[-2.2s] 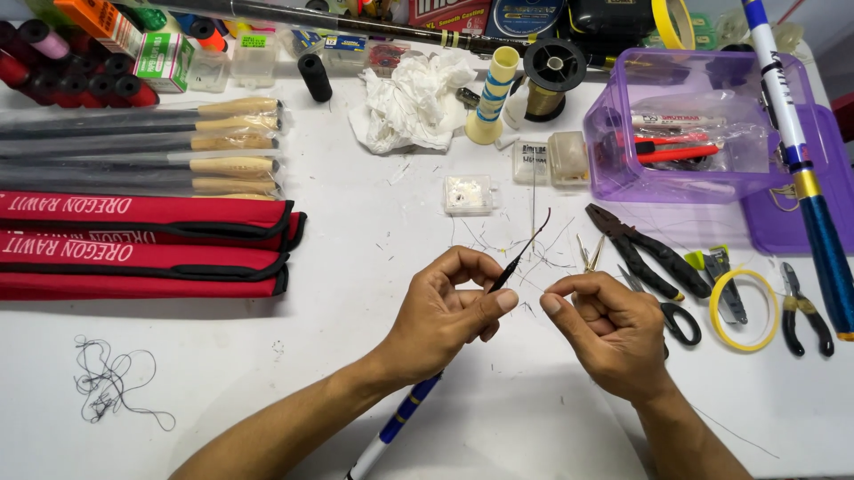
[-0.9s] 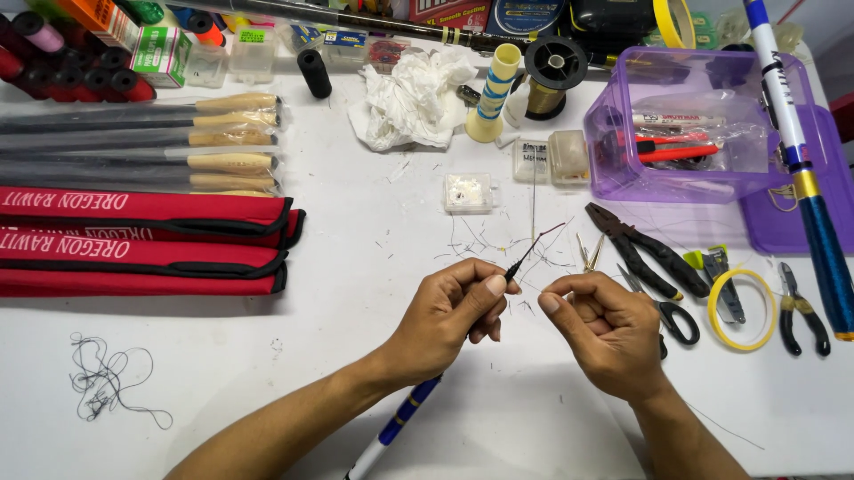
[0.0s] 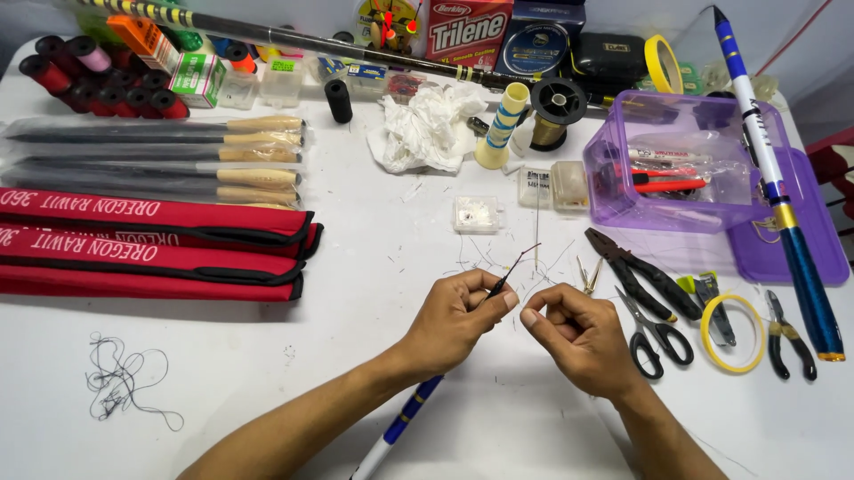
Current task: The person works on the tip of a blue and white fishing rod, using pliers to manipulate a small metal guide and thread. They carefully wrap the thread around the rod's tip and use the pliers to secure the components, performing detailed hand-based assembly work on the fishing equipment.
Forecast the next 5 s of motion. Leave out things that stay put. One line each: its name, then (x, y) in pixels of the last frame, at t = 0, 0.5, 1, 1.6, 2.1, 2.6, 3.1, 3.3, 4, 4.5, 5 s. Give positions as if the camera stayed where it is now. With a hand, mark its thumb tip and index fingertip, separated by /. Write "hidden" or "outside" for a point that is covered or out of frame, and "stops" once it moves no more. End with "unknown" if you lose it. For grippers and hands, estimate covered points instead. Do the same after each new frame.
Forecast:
blue and white telescopic fishing rod: (419, 397) (411, 384) (394, 372) (386, 373) (385, 373) (386, 375) (382, 380) stops
long thin metal needle: (538, 223) (538, 206) (527, 236) (508, 239) (509, 240) (516, 242) (511, 278) (504, 279) (503, 278) (497, 278) (541, 239)
thin black thread strand: (524, 309) (552, 347) (550, 343) (541, 337) hidden hidden hidden hidden hidden hidden (528, 330)
left hand: (514, 296)/(511, 306) (496, 281)/(497, 281) (471, 266)/(474, 267) (462, 261)/(465, 262) (462, 262)/(465, 263) (464, 264)/(468, 266) (465, 267)/(470, 269) (462, 269)/(468, 268) (460, 270)/(468, 269) (460, 270)/(468, 269) (466, 261)/(459, 276)
right hand: (526, 315)/(530, 322) (536, 228)/(547, 235) (533, 243)/(533, 247) (515, 242)/(516, 244) (516, 242)/(516, 245) (517, 239)/(518, 243) (524, 285)/(526, 286) (519, 288)/(521, 286) (520, 289)/(520, 287) (518, 290)/(518, 288) (563, 256)/(563, 263)

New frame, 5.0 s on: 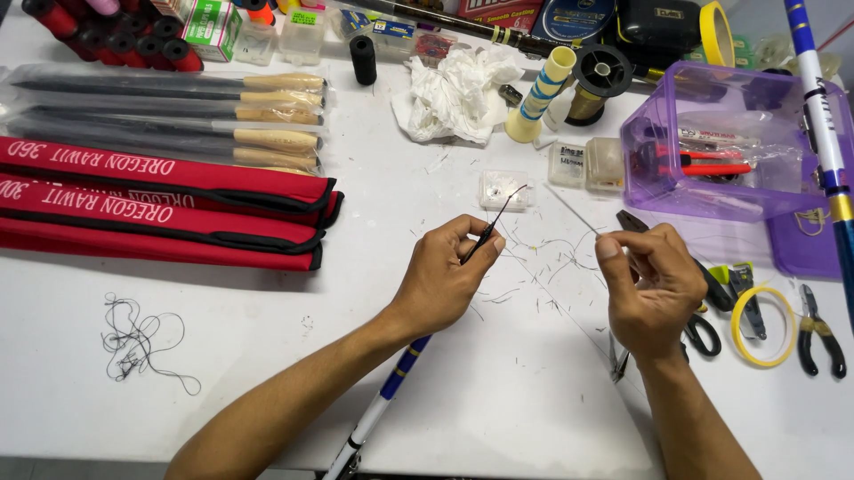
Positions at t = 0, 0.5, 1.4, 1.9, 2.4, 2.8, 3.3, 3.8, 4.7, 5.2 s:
blue and white telescopic fishing rod: (406, 360) (406, 365) (407, 365) (412, 364) (419, 369) (423, 372) (417, 370) (420, 371) stops
long thin metal needle: (583, 220) (570, 201) (570, 209) stops
thin black thread strand: (567, 316) (572, 347) (659, 355) (633, 359) stops
left hand: (501, 240)/(492, 255) (497, 250)/(502, 251) (500, 244)/(492, 255) (503, 245)/(494, 254) (512, 257)/(515, 258) (520, 261)/(521, 259) (513, 255)/(514, 255) (515, 259)/(517, 259) (520, 265)/(521, 264) (511, 252)/(515, 244)
right hand: (607, 240)/(605, 247) (567, 212)/(573, 219) (699, 365)/(679, 376) (819, 419)/(827, 398) (532, 338)/(526, 338) (481, 305)/(479, 316) (518, 296)/(515, 304) (489, 351)/(504, 386) (502, 305)/(488, 315) (503, 302)/(486, 311)

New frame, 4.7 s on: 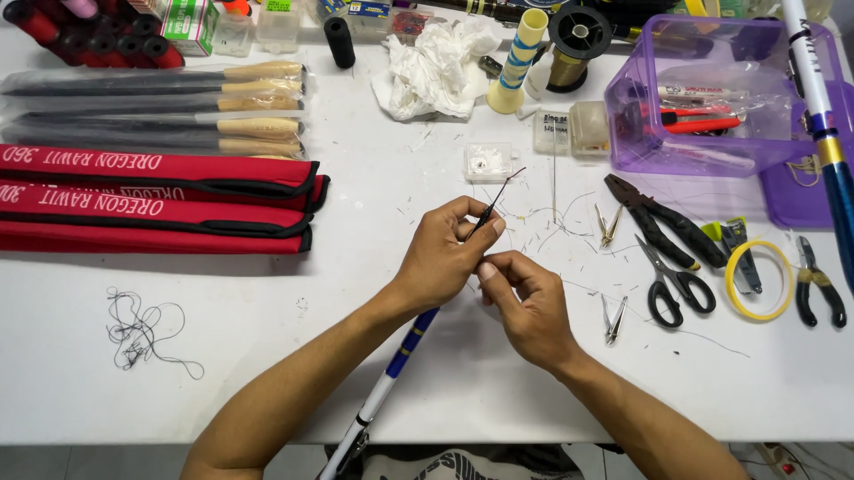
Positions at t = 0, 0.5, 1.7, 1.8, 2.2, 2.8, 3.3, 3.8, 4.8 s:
silver nail clipper: (612, 321) (612, 321) (610, 319) (604, 333) (581, 345) (603, 267) (631, 221) (600, 189) (586, 191)
gold nail clipper: (607, 227) (607, 227) (607, 227) (607, 227) (607, 227) (607, 227) (607, 227) (595, 226) (559, 226)
left hand: (501, 228)/(503, 228) (490, 215)/(495, 209) (495, 222)/(484, 223) (493, 220)/(482, 222) (504, 234)/(495, 228) (496, 239)/(495, 229) (497, 238)/(496, 234) (497, 236)/(498, 234) (510, 245)/(511, 241)
right hand: (485, 269)/(473, 280) (486, 267)/(471, 277) (600, 331)/(627, 309) (592, 346)/(612, 323) (583, 367)/(587, 368) (599, 245)/(605, 259) (611, 226)/(623, 211) (583, 190)/(593, 184) (555, 241)/(583, 194)

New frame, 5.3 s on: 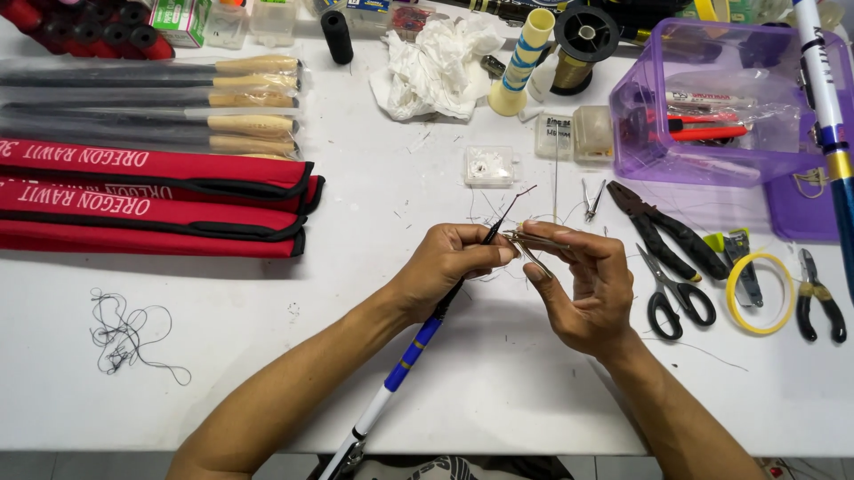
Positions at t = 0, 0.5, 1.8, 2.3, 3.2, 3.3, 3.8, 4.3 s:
gold nail clipper: (534, 248) (529, 248) (526, 247) (620, 239) (608, 240) stops
left hand: (513, 252)/(513, 251) (511, 256)/(510, 256) (517, 259)/(514, 255) (507, 256)/(505, 251) (501, 251)/(502, 232) (488, 252)/(494, 223) (478, 229)/(477, 210) (469, 219)/(475, 223)
right hand: (526, 268)/(556, 237) (521, 270)/(548, 244) (523, 266)/(543, 248) (615, 222)/(628, 220) (526, 251)/(514, 255) (529, 247)/(517, 249) (482, 239)/(475, 236) (481, 238)/(483, 240)

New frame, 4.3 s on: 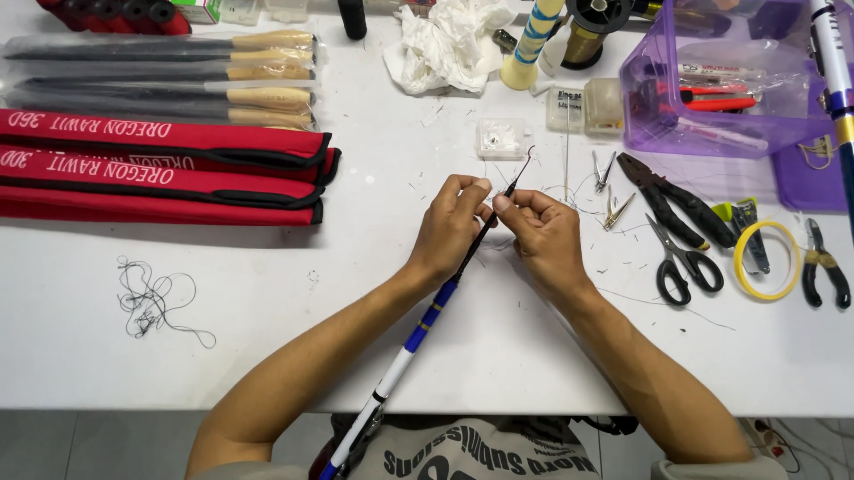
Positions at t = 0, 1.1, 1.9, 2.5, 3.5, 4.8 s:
blue and white telescopic fishing rod: (430, 317) (436, 341) (447, 344) (451, 342) (437, 336) (423, 332)
left hand: (485, 182)/(490, 190) (507, 254)/(522, 212) (523, 258)/(539, 215) (529, 255)/(544, 214) (501, 244)/(514, 241) (492, 245)/(496, 232)
right hand: (495, 203)/(497, 207) (546, 193)/(528, 185) (583, 173)/(568, 180) (583, 180)/(563, 184) (524, 220)/(510, 221) (568, 202)/(567, 207)

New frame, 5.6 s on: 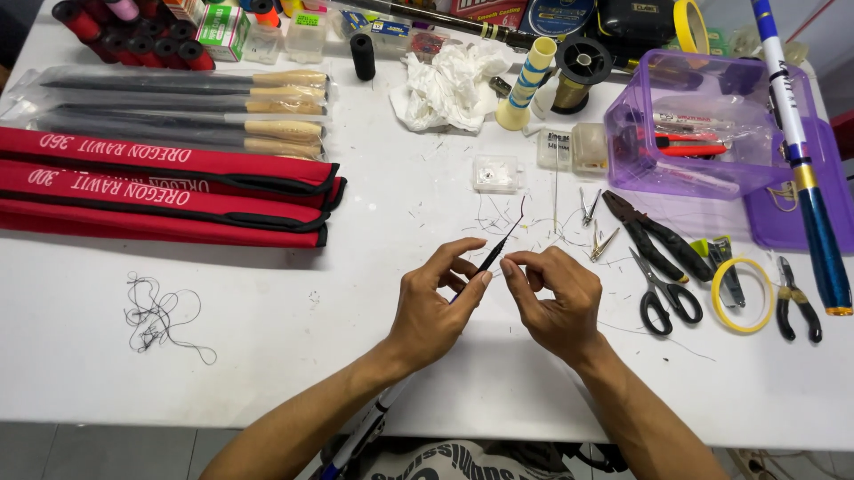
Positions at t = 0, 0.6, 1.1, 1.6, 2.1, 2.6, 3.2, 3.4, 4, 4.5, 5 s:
left hand: (485, 274)/(485, 240) (482, 272)/(488, 240) (476, 266)/(484, 236) (477, 267)/(493, 246) (488, 273)/(503, 257) (494, 241)/(504, 256) (504, 234)/(509, 248) (499, 239)/(502, 253) (489, 244)/(493, 257) (491, 249)/(494, 262) (491, 252)/(496, 265)
right hand: (506, 261)/(507, 258) (513, 263)/(515, 254) (507, 277)/(524, 231) (513, 262)/(492, 243) (510, 257)/(503, 248) (516, 248)/(510, 244) (519, 248)/(517, 245) (520, 254)/(515, 260) (515, 268)/(509, 269) (518, 273)/(508, 271) (517, 276)/(509, 271)

